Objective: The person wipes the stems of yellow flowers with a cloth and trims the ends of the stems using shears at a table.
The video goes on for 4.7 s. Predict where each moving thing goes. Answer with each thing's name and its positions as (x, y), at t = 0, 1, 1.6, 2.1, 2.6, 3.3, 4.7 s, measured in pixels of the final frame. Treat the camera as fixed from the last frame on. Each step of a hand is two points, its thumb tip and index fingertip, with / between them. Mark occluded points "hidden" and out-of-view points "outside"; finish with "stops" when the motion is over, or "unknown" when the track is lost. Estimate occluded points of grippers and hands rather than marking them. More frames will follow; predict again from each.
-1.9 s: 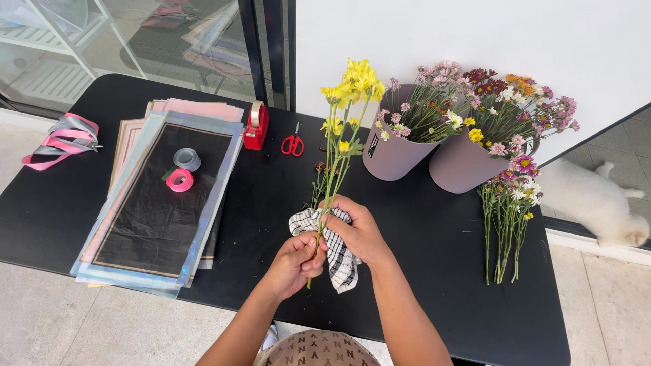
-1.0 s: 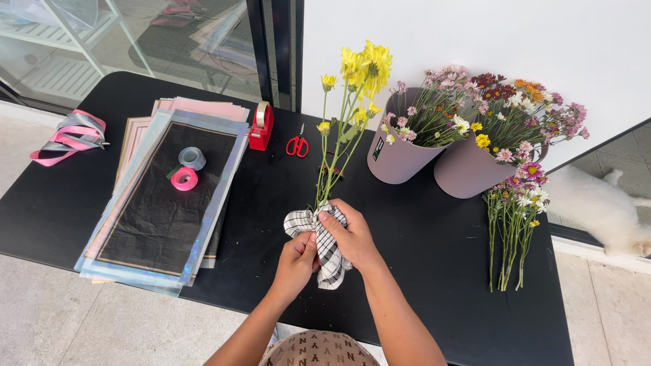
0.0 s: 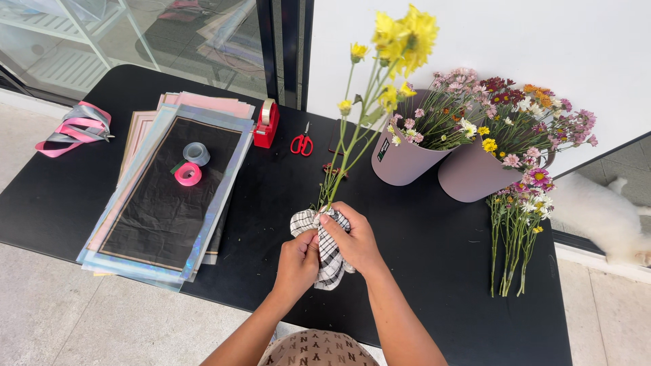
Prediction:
yellow flower stem: (361, 122) (320, 121) (300, 125) (295, 125) (310, 126) (269, 131) (285, 135)
black and white checked cloth: (325, 252) (323, 260) (315, 285) (317, 285) (312, 282) (315, 292) (319, 282)
left hand: (316, 235)/(327, 244) (320, 203)/(328, 201) (311, 200)/(318, 199) (308, 204)/(314, 204) (315, 213)/(318, 208) (299, 210)/(307, 212) (310, 211)/(307, 205)
right hand: (321, 217)/(319, 216) (308, 228)/(308, 227) (303, 249)/(305, 236) (308, 241)/(310, 230) (311, 248)/(305, 251) (318, 245)/(308, 251) (313, 252)/(314, 258)

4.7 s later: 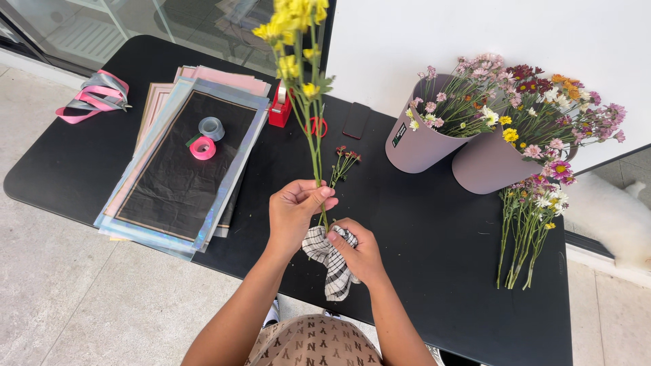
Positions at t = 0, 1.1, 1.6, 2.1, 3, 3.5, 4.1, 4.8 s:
yellow flower stem: (308, 110) (313, 113) (324, 122) (307, 130) (273, 149) (306, 148) (305, 150) (298, 149)
black and white checked cloth: (333, 259) (334, 251) (328, 259) (331, 256) (362, 239) (334, 259) stops
left hand: (329, 188)/(326, 183) (343, 195)/(336, 193) (341, 203)/(338, 201) (322, 182)/(317, 178) (307, 186)/(299, 189) (324, 201)/(317, 203) (324, 198)/(317, 200) (321, 194)/(314, 198)
right hand: (328, 230)/(328, 236) (346, 212)/(347, 201) (336, 226)/(336, 214) (336, 233)/(337, 218) (385, 206)/(381, 203) (324, 229)/(329, 214) (323, 227)/(334, 206) (325, 228)/(335, 211)

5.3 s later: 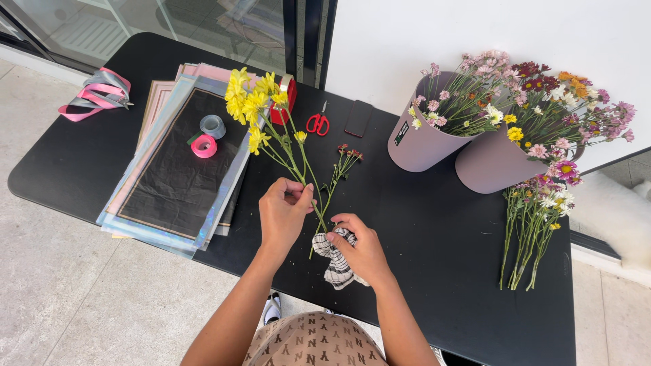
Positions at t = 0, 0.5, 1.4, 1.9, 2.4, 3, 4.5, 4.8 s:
yellow flower stem: (286, 150) (303, 157) (328, 158) (300, 148) (306, 151) (297, 151) (310, 125) (327, 125)
black and white checked cloth: (337, 256) (359, 242) (333, 268) (340, 256) (321, 266) (326, 270) (331, 271) (332, 271)
left hand: (311, 190)/(304, 192) (316, 191)/(315, 191) (329, 207)/(329, 210) (315, 195)/(316, 199) (312, 193)/(316, 194) (305, 191)/(309, 192) (328, 210)/(332, 202) (339, 216)/(342, 208)
right hand: (328, 236)/(333, 222) (380, 201)/(372, 202) (330, 230)/(328, 216) (348, 213)/(343, 212) (312, 242)/(320, 240) (316, 239)/(323, 240) (326, 236)/(326, 237) (332, 231)/(328, 237)

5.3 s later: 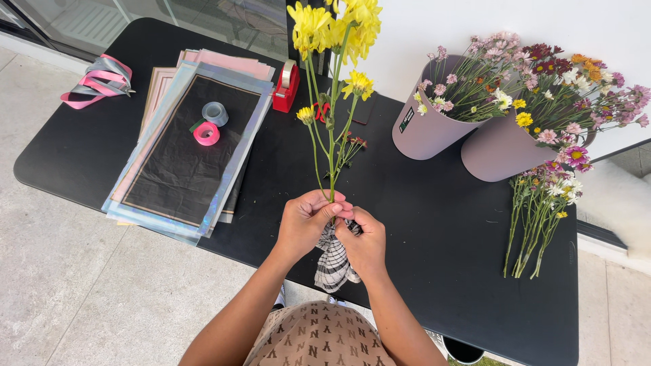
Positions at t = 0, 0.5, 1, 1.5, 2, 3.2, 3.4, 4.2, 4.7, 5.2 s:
yellow flower stem: (332, 112) (310, 111) (321, 114) (296, 110) (316, 113) (281, 113) (284, 114) (305, 119) (308, 120) (291, 111)
black and white checked cloth: (334, 258) (332, 253) (329, 255) (342, 243) (328, 260) (330, 258) (332, 258) (335, 269) (334, 267) (340, 247)
left hand: (345, 204)/(348, 198) (339, 200)/(342, 194) (338, 202)/(341, 196) (331, 197)/(333, 192) (332, 203)/(336, 200) (308, 195)/(310, 193) (311, 195)/(313, 194) (320, 204)/(324, 203) (324, 205)/(325, 203) (322, 193)/(323, 192)
right hand: (337, 219)/(339, 227) (335, 221)/(335, 217) (336, 218)/(335, 217) (358, 202)/(356, 199) (329, 226)/(318, 226) (329, 221)/(320, 226) (325, 229)/(320, 229) (320, 249)/(325, 243) (323, 243)/(328, 241) (344, 213)/(339, 212)

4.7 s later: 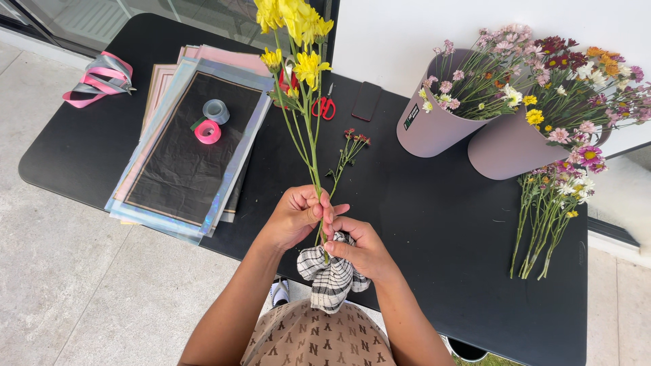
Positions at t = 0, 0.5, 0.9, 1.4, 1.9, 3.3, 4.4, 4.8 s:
yellow flower stem: (306, 120) (288, 111) (312, 104) (329, 102) (325, 127) (256, 121) (277, 98) (285, 98)
black and white checked cloth: (332, 274) (338, 252) (331, 252) (353, 241) (371, 250) (366, 241) stops
red-handled shears: (324, 105) (324, 105) (324, 105) (324, 105) (324, 105) (322, 99) (321, 104) (338, 122)
left hand: (323, 207)/(324, 205) (321, 196)/(322, 194) (331, 190)/(334, 185) (320, 189)/(322, 181) (307, 201)/(309, 192) (257, 170)/(266, 181) (276, 153)/(282, 157) (259, 159)/(271, 176)
right hand: (322, 246)/(327, 244) (344, 215)/(339, 214) (325, 221)/(329, 224) (344, 209)/(349, 212) (352, 224)/(360, 223) (324, 110)/(336, 112) (316, 117)/(327, 114) (338, 150)/(347, 121)

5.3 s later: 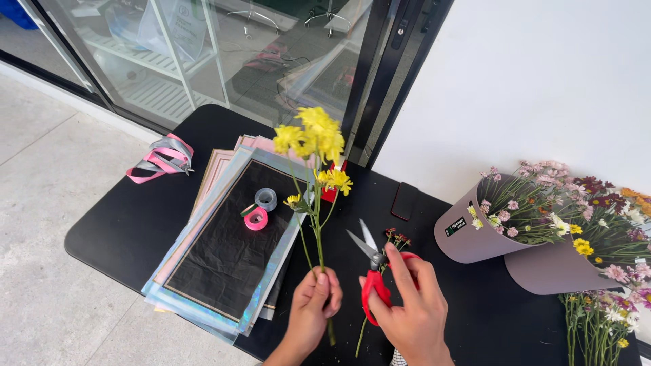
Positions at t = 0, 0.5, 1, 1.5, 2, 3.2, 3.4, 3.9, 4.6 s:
yellow flower stem: (316, 203) (326, 191) (327, 194) (329, 204) (327, 205) (335, 191) (340, 199) (357, 205) (367, 210)
red-handled shears: (376, 269) (335, 294) (316, 289) (313, 300) (313, 309) (365, 330) (363, 330) (321, 362) (299, 353)
left hand: (325, 274)/(335, 286) (351, 271)/(363, 282) (351, 276)/(359, 286) (345, 284)/(358, 290) (344, 284)/(355, 295) (311, 278)/(330, 256) (314, 272)/(332, 266) (322, 279)/(337, 278) (322, 285)/(339, 287)
right hand: (364, 274)/(390, 247) (368, 268)/(378, 245) (357, 264)/(366, 242) (364, 265)/(369, 248) (365, 267)/(370, 254) (393, 298)/(413, 266) (394, 304)/(407, 268) (377, 327)/(370, 296) (364, 317)/(367, 278)

